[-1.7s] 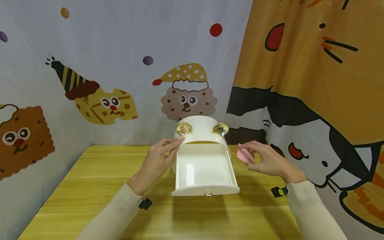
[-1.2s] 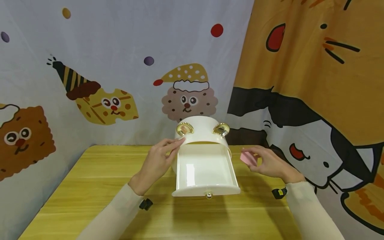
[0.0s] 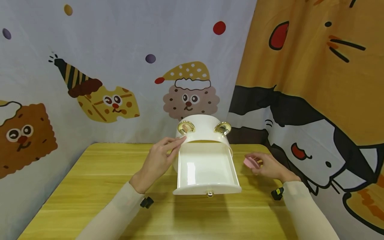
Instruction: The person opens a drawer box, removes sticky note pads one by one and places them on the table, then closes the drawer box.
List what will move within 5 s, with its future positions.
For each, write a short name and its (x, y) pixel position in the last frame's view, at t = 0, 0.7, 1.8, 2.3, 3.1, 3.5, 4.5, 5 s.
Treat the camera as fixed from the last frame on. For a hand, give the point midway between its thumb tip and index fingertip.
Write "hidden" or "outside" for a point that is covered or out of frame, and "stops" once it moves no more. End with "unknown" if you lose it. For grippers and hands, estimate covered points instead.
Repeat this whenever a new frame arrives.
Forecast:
right hand: (250, 164) (249, 167) (248, 170) (248, 170) (251, 171) (251, 170) (245, 169) (245, 172)

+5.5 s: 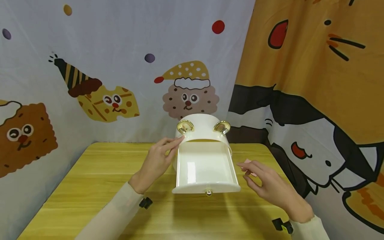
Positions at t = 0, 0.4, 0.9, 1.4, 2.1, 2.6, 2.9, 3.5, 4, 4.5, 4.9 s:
white arch-fronted drawer with gold knob: (205, 169) (205, 169) (205, 169) (205, 169) (205, 169) (205, 168) (204, 166) (205, 160) (204, 156) (204, 154) (204, 152)
right hand: (243, 174) (238, 177) (227, 193) (214, 201) (208, 199) (207, 198) (207, 194) (208, 182) (207, 175) (206, 171) (205, 166)

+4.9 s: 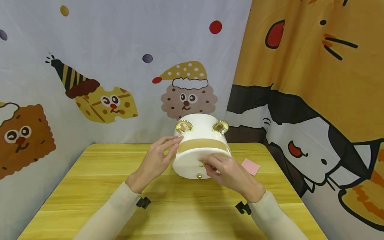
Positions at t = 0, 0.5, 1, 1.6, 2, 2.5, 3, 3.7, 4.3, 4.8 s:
left hand: (181, 141) (181, 142) (182, 142) (182, 143) (183, 143) (188, 143) (193, 143) stops
right hand: (204, 166) (203, 161) (202, 157) (201, 155) (201, 154) (202, 157) (202, 167) stops

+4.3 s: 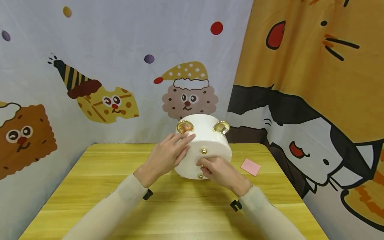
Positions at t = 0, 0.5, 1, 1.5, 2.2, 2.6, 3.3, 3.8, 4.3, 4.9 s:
white rectangular drawer with gold knob: (202, 164) (202, 165) (202, 165) (202, 165) (202, 166) (202, 168) (203, 170) (204, 172) (204, 174) (204, 175)
right hand: (202, 169) (202, 169) (202, 170) (202, 171) (202, 174) (203, 176) (204, 181) (204, 185) (204, 190) (204, 194)

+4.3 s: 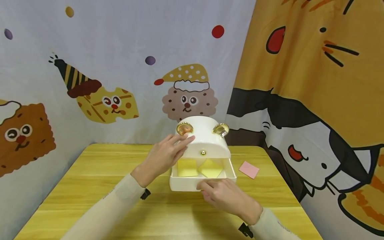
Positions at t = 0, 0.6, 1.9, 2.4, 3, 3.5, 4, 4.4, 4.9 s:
white rectangular drawer with gold knob: (203, 175) (203, 177) (204, 182) (205, 182) (204, 183) stops
right hand: (203, 191) (203, 196) (204, 203) (207, 206) (206, 208) (203, 207) (203, 204) (202, 196) (199, 181)

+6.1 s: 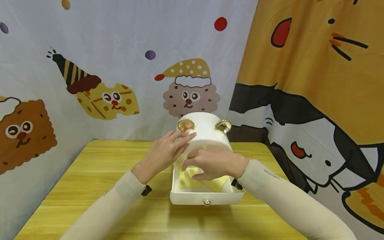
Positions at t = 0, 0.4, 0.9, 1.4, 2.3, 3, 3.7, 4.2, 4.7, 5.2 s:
yellow sticky note pad: (190, 177) (190, 177) (190, 177) (188, 179) (190, 180) (191, 180) (193, 177) (195, 176) (199, 173) (203, 172)
right hand: (190, 176) (187, 181) (186, 186) (187, 185) (188, 185) (188, 185) (190, 181) (191, 180) (194, 177) (195, 174)

